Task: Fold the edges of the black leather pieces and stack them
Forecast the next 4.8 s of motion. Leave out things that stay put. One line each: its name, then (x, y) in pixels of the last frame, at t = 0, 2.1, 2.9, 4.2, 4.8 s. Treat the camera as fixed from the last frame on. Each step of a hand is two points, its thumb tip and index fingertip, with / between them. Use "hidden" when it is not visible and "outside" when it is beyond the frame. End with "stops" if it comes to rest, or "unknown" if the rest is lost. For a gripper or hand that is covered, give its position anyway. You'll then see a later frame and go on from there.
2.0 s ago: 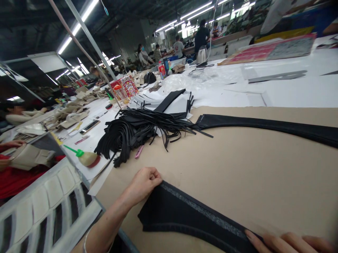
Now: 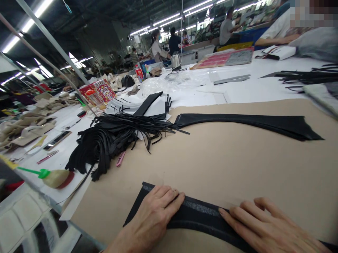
black curved leather piece: (211, 219) (212, 219) (221, 226) (228, 230) (228, 228)
left hand: (173, 205)/(187, 197) (144, 185)/(151, 183) (142, 187)/(149, 191) (138, 201)/(152, 191) (145, 201)/(159, 191)

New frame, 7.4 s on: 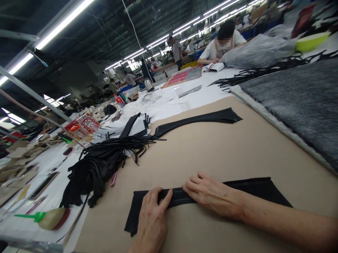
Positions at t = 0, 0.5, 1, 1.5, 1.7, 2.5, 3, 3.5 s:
black curved leather piece: (198, 193) (193, 193) (196, 194) (200, 193) (198, 194) (209, 193) stops
left hand: (156, 205)/(172, 189) (172, 204)/(183, 189) (169, 205)/(185, 189) (187, 202)/(199, 189) (186, 201)/(197, 189) (194, 203)/(210, 187) (212, 199)/(223, 184) (213, 199)/(227, 183)
right hand: (193, 195)/(188, 193) (195, 194)/(196, 194) (213, 194)/(211, 193) (214, 195)/(209, 192) (213, 193)/(208, 192) (232, 192)/(227, 190) (235, 193)/(232, 191) (254, 188)/(247, 186)

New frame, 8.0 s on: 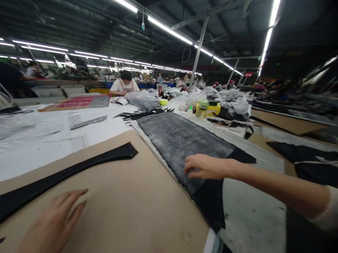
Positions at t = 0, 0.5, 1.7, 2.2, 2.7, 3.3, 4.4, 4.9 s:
black curved leather piece: (218, 184) (227, 178) (248, 168) (257, 172) (275, 180) hidden hidden hidden
right hand: (189, 177)/(185, 177) (214, 199)/(205, 192) (279, 172)/(272, 171) unknown

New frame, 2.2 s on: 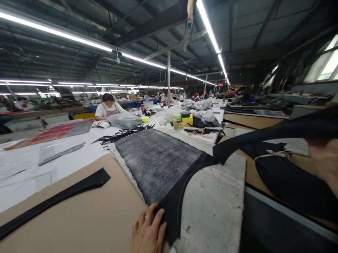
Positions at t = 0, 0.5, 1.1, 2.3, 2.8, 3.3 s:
black curved leather piece: (185, 179) (173, 186) hidden hidden hidden hidden
left hand: (159, 223)/(163, 211) (153, 244)/(151, 216) unknown

